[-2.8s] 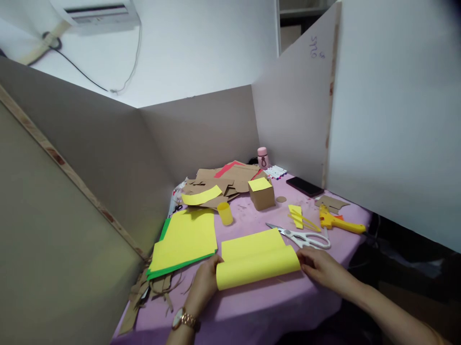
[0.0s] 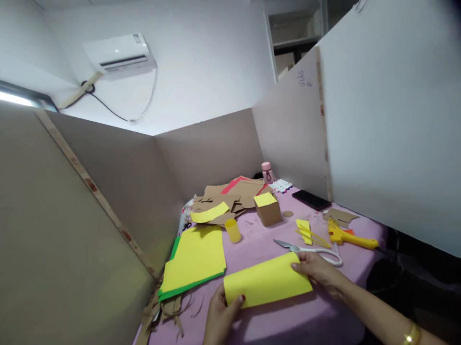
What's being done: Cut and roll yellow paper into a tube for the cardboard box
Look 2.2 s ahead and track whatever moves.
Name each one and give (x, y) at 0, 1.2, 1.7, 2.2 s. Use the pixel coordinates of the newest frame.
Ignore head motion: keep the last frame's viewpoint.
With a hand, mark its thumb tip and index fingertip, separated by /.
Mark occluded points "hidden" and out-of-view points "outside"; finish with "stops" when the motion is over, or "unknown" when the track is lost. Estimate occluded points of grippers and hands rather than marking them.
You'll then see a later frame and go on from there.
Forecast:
yellow paper sheet with a rolled edge: (267, 281) (262, 282) (259, 279) (259, 270)
left hand: (245, 295)/(240, 281) (237, 298)/(222, 276) (233, 301)/(208, 282) (235, 298)/(232, 297)
right hand: (288, 266)/(284, 267) (297, 281)/(284, 257) (296, 281)/(288, 265) (289, 268)/(292, 267)

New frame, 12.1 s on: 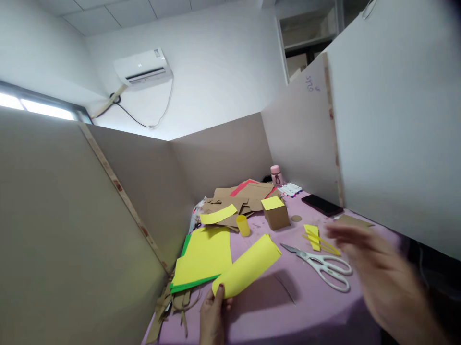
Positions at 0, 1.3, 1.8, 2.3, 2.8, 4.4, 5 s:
yellow paper sheet with a rolled edge: (247, 266) (265, 286) (269, 296) (267, 294) (265, 288) (260, 284) (264, 282)
right hand: (341, 254)/(334, 237) (304, 296)/(308, 308) (313, 305)/(321, 327) (309, 302)/(309, 299) (302, 333)/(291, 316) (281, 288)/(287, 298) (306, 283)/(297, 270)

